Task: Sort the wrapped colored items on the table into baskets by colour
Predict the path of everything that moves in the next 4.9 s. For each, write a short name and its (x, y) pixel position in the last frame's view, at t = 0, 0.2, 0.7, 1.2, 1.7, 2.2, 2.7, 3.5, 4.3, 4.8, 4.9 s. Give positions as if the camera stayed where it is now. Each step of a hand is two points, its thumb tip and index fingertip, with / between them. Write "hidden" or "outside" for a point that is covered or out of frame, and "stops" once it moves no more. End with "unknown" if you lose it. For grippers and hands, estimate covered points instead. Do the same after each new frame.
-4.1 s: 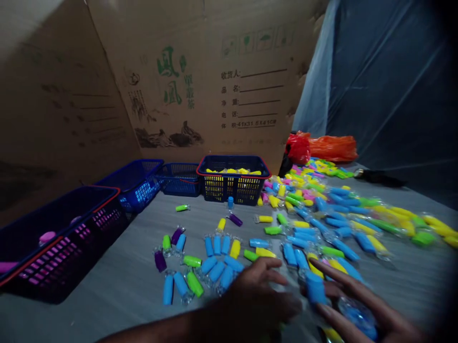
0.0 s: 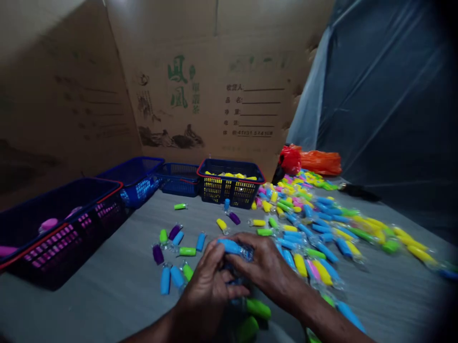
bunch of blue wrapped items: (233, 250) (226, 263) (116, 284) (164, 279) (183, 279) (188, 279) (181, 295) (180, 301) (133, 161) hidden hidden
bunch of blue wrapped items: hidden hidden hidden hidden (241, 240) (232, 260) (232, 256) (207, 317) hidden hidden hidden
left hand: (220, 242)/(230, 241) (222, 248)/(225, 246) (133, 269)/(132, 269) (174, 280)/(176, 260) (194, 281)/(189, 268) (204, 285)/(194, 271) (200, 321)/(194, 270) (184, 329)/(187, 314) (141, 162)/(133, 159) (149, 171)/(145, 168) (162, 190)/(161, 189)
right hand: (230, 254)/(221, 251) (222, 270)/(212, 255) (199, 237)/(192, 234) (185, 241)/(180, 242) (244, 245)/(234, 236) (236, 266)/(233, 264) (238, 261)/(235, 259) (228, 322)/(213, 324) unknown

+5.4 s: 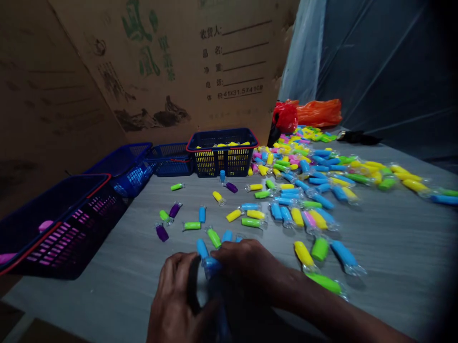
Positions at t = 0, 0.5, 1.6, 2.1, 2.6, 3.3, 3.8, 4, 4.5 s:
bunch of blue wrapped items: (212, 266) (249, 210) (217, 271) (192, 252) (98, 148) hidden hidden hidden hidden
blue wrapped item: (203, 250) (203, 250) (203, 250) (203, 250) (203, 250) (203, 250) (207, 244) (205, 250) (208, 268)
bunch of blue wrapped items: (232, 238) (232, 238) (232, 238) (232, 238) (232, 238) (234, 241) (235, 247) (236, 248) (232, 247)
left hand: (216, 293)/(202, 261) (223, 297)/(215, 270) (213, 244)/(217, 248) (190, 224)/(193, 228) (117, 145)/(105, 146) (184, 198)/(187, 192) (203, 248)/(212, 246) (210, 252)/(210, 247) (205, 254)/(202, 247)
right hand: (230, 271)/(220, 275) (247, 209)/(241, 206) (226, 246)/(216, 229) (232, 246)/(220, 218) (242, 224)/(231, 208) (253, 246)/(234, 242) (242, 251)/(237, 251) (244, 256)/(239, 252) (241, 254)/(235, 250)

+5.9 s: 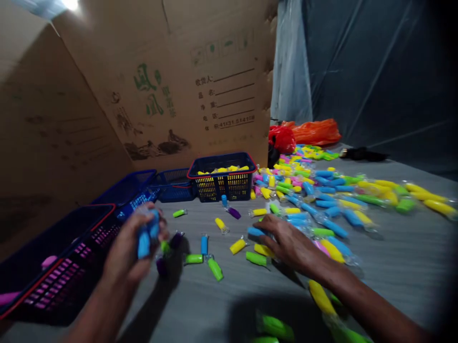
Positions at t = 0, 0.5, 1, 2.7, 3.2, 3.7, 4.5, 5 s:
bunch of blue wrapped items: (295, 235) (295, 235) (295, 235) (288, 217) (282, 212) (278, 217) (269, 228) hidden
right hand: (263, 234)/(255, 234) (324, 199)/(307, 188) (316, 216)/(299, 208) (302, 232)/(294, 213) (294, 217)/(288, 215) (297, 227)/(290, 222) (279, 225)/(269, 210) (295, 218)/(286, 216)

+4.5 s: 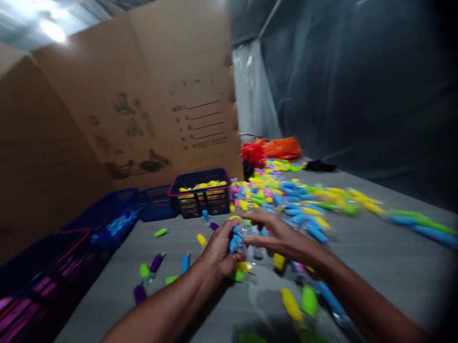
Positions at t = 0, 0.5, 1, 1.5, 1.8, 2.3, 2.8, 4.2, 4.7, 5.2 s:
bunch of blue wrapped items: hidden hidden hidden (277, 205) (267, 209) (276, 213) (264, 205) (104, 190) hidden hidden
right hand: (243, 238)/(237, 224) (261, 229)/(256, 227) (256, 236)/(257, 233) (286, 206)/(281, 208) (288, 216)/(281, 209) (287, 219)/(277, 212) (265, 206)/(258, 198) (100, 194)/(106, 182) unknown

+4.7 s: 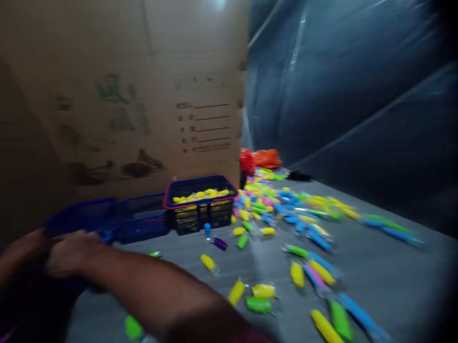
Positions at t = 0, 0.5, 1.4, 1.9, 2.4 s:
bunch of blue wrapped items: hidden hidden (308, 217) (339, 258) (323, 256)
bunch of blue wrapped items: hidden hidden (330, 218) (309, 215) (364, 249)

